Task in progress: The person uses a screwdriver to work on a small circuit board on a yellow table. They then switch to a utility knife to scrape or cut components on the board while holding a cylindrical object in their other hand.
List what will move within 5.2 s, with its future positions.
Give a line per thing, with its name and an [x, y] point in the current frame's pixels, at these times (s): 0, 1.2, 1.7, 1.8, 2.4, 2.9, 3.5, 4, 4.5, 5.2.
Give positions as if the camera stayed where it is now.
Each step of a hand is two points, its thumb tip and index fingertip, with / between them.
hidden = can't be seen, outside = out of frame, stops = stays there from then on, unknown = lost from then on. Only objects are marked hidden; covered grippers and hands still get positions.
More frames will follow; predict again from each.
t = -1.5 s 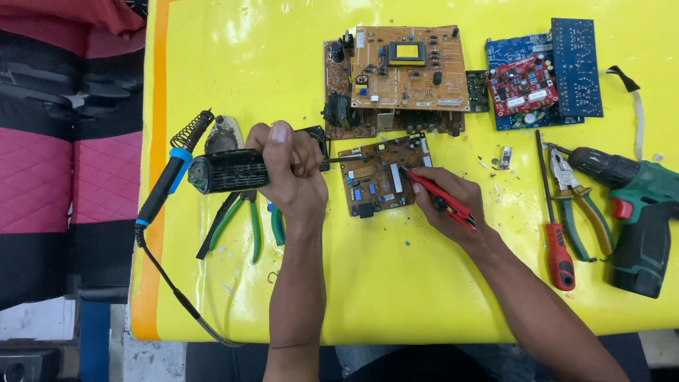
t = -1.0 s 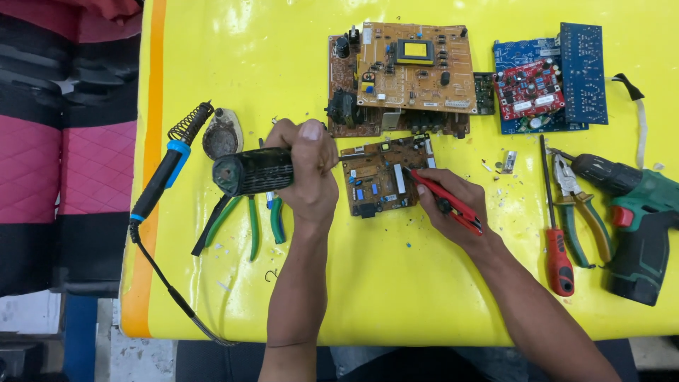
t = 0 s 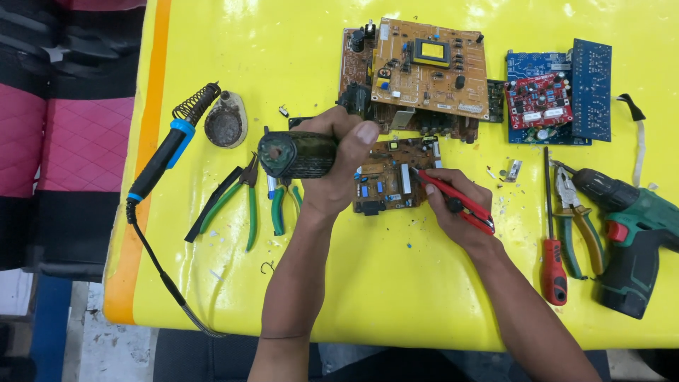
black cylindrical tool with metal tip: [306, 154] [269, 138] [273, 142] [268, 147] [292, 142] [290, 154] [312, 160] [331, 175] [311, 171] [296, 157]
left hand: [371, 122]/[351, 159] [319, 101]/[323, 137] [327, 102]/[326, 140] [320, 105]/[324, 143] [345, 106]/[346, 142] [337, 113]/[345, 144] [362, 115]/[365, 147] [382, 125]/[384, 156] [371, 123]/[368, 163] [362, 120]/[356, 161]

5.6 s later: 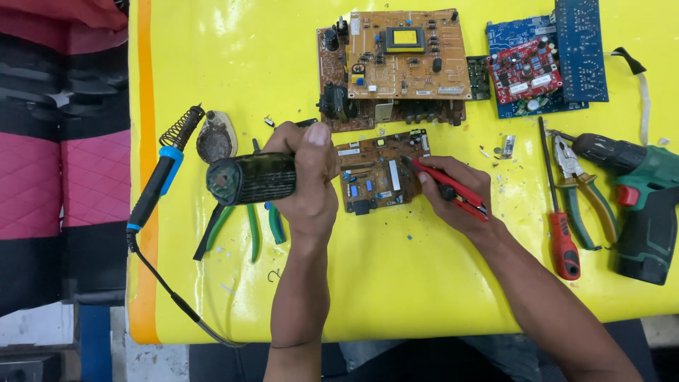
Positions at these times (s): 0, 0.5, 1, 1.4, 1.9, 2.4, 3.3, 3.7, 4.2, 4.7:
black cylindrical tool with metal tip: [261, 177] [261, 172] [271, 174] [273, 172] [277, 168] [278, 172] [273, 178] [271, 172] stops

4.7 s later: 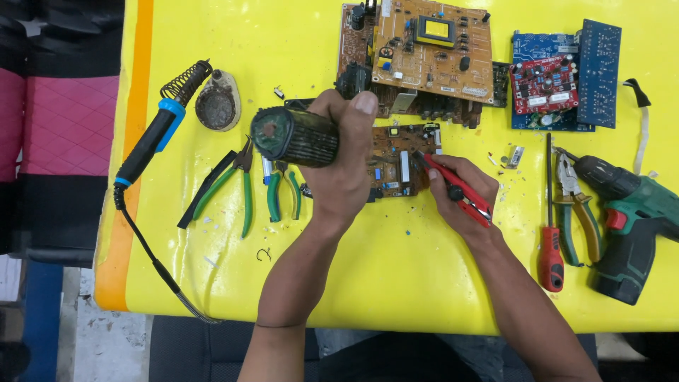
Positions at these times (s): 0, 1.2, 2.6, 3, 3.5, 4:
black cylindrical tool with metal tip: [301, 138] [316, 137] [293, 127] [264, 113] [268, 123] [270, 121]
red utility knife: [456, 188] [458, 189] [462, 189] [464, 184] [466, 189] [470, 192]
left hand: [367, 96]/[365, 141] [375, 100]/[371, 139] [358, 89]/[356, 133] [331, 82]/[311, 127] [336, 89]/[319, 134] [339, 88]/[335, 130]
right hand: [435, 171]/[433, 162] [433, 173]/[430, 164] [438, 170]/[437, 161] [443, 165]/[441, 157] [442, 172]/[440, 164] [449, 171]/[446, 166]

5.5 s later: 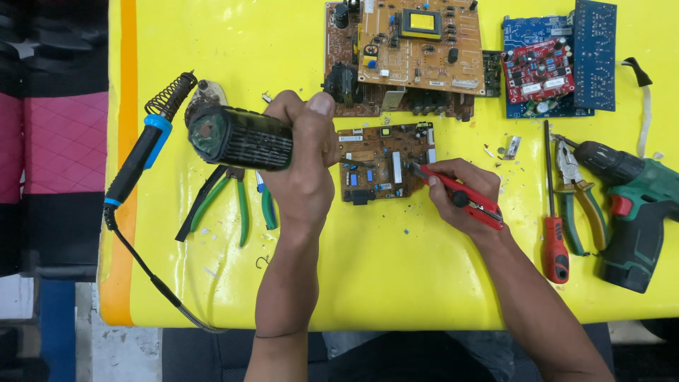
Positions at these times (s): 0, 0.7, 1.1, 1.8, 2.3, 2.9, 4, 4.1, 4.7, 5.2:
black cylindrical tool with metal tip: [250, 139] [266, 142] [255, 133] [254, 141] [259, 153] [249, 147] [248, 147] [245, 151] [246, 153] [251, 157]
left hand: [322, 101]/[319, 146] [334, 103]/[330, 148] [333, 101]/[325, 142] [327, 101]/[324, 145] [327, 100]/[327, 148] [317, 98]/[315, 144] [309, 94]/[314, 134] [304, 94]/[309, 135] [305, 99]/[309, 136] [308, 100]/[312, 138]

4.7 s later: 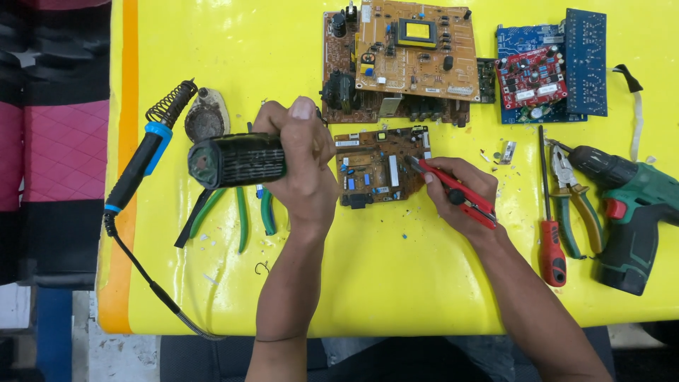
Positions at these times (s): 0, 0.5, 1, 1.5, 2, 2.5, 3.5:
black cylindrical tool with metal tip: [247, 159] [252, 163] [260, 156] [278, 146] [282, 154] [274, 155] [284, 159]
left hand: [304, 106]/[309, 143] [307, 107]/[312, 145] [316, 105]/[320, 143] [336, 108]/[337, 144] [339, 110]/[340, 148] [332, 110]/[336, 152] [343, 109]/[343, 152]

